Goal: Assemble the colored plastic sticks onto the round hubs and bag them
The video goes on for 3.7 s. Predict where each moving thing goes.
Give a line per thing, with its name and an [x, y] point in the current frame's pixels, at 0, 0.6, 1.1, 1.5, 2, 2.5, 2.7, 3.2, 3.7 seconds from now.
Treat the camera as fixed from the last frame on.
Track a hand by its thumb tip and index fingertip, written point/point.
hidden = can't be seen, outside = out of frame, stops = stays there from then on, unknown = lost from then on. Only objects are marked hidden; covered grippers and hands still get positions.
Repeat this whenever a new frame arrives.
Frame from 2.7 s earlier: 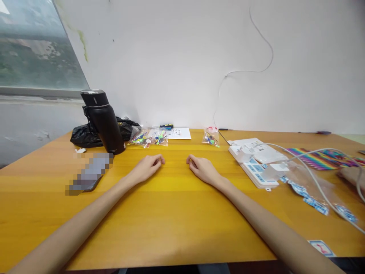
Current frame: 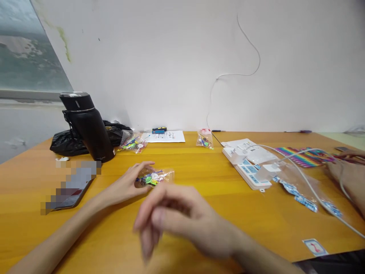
clear bag of colored sticks and hubs: [155, 179] [159, 177] [161, 185] [162, 184] [160, 176] [162, 175] [160, 174] [160, 179] [158, 176]
left hand: [149, 187]/[155, 165] [152, 187]/[158, 165] [156, 193]/[164, 171] [157, 194]/[166, 173] [158, 178]/[152, 159] [153, 171]/[148, 160] [150, 168]/[149, 159] [153, 174]/[154, 169] [144, 163]/[143, 160]
right hand: [149, 244]/[129, 252] [179, 179]/[172, 181] [171, 196]/[164, 179] [172, 193]/[167, 182] [173, 184]/[170, 171] [176, 185]/[169, 181] [175, 181]/[171, 180] [180, 176]/[179, 175] [179, 178]/[177, 179]

